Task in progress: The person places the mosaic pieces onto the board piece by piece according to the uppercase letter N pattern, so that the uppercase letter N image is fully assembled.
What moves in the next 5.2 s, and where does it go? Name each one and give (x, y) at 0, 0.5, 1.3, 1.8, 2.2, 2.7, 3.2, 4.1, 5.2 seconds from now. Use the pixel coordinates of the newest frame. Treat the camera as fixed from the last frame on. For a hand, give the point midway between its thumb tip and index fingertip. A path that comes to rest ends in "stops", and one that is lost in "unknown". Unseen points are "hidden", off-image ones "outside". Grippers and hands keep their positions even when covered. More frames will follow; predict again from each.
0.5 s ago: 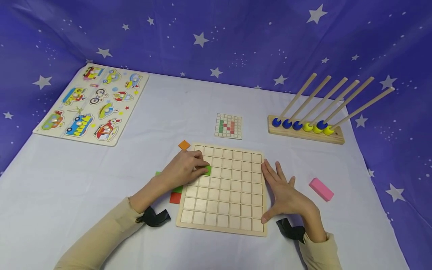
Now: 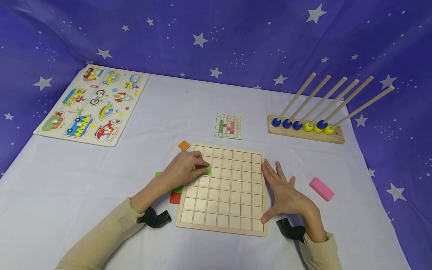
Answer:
green square tile: hidden hidden (176, 153) (186, 146) (204, 168) (205, 182) stops
green square tile: (158, 174) (158, 174) (158, 174) (158, 174) (158, 174) (158, 174) (158, 174) (158, 174) (169, 138)
red square tile: (182, 169) (182, 169) (182, 169) (182, 169) hidden hidden hidden (173, 159) (173, 156)
left hand: (208, 171) (203, 167) (174, 154) (184, 147) (203, 169) (205, 183) (205, 183) (164, 161) (169, 139)

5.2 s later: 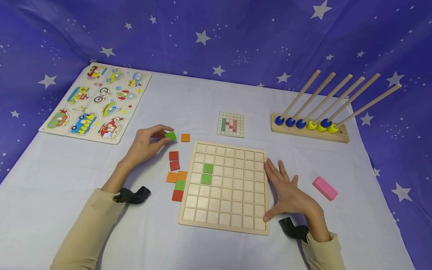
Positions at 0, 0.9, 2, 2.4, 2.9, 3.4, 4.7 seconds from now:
green square tile: (171, 136) (205, 189) stops
green square tile: (180, 185) (180, 185) (180, 185) (180, 185) (182, 174) (181, 166) (185, 164)
orange square tile: (182, 175) hidden hidden hidden (182, 165) (182, 157) (184, 153)
left hand: (171, 137) (205, 192) (204, 196) (188, 177) (181, 172) (178, 168) (185, 167)

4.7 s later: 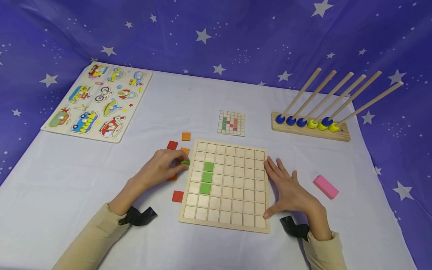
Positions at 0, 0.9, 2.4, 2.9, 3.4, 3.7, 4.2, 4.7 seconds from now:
green square tile: (186, 163) (206, 201) stops
red square tile: (169, 158) (169, 158) (169, 158) (169, 158) (164, 155) (156, 150) (170, 148) (208, 172)
left hand: (186, 165) (204, 204) (199, 199) (196, 191) (167, 151) (157, 152) (167, 149) (206, 171)

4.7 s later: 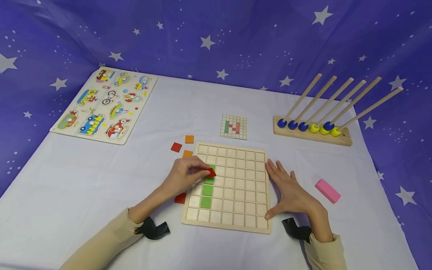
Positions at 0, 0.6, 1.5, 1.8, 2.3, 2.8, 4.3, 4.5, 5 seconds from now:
red square tile: (211, 173) (219, 181) stops
red square tile: (176, 147) (176, 147) (176, 147) (177, 145) (167, 137) (178, 139) (229, 188) (230, 190) (230, 194)
left hand: (209, 172) (220, 179) (210, 159) (180, 144) (168, 139) (176, 140) (228, 189) (230, 191) (230, 194)

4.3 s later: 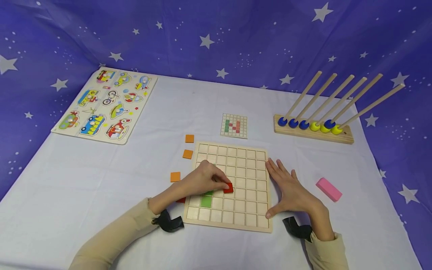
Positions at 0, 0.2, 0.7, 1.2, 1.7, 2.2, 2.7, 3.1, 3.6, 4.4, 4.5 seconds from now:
red square tile: (182, 200) (182, 200) (182, 200) (182, 200) (182, 200) (182, 200) (182, 200) (182, 200) (180, 193) (183, 159) (182, 153)
orange square tile: (175, 177) (175, 177) (175, 177) (175, 177) (175, 177) (175, 177) (175, 177) (175, 177) (175, 177) (172, 161) (172, 161)
left hand: (229, 188) (230, 191) (230, 193) (230, 194) (230, 194) (230, 193) (222, 182) (188, 160) (182, 193) (183, 161) (183, 157)

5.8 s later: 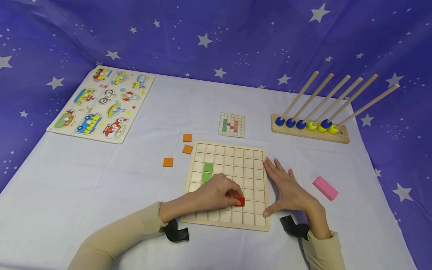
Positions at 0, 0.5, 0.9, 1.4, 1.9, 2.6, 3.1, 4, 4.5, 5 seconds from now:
orange square tile: (187, 137) (187, 137) (187, 137) (187, 137) (187, 137) (179, 132) (207, 144) (236, 181) (241, 188) (239, 193)
left hand: (240, 204) (238, 206) (238, 203) (220, 160) (188, 136) (180, 133) (208, 145) (237, 182) (241, 190) (238, 194)

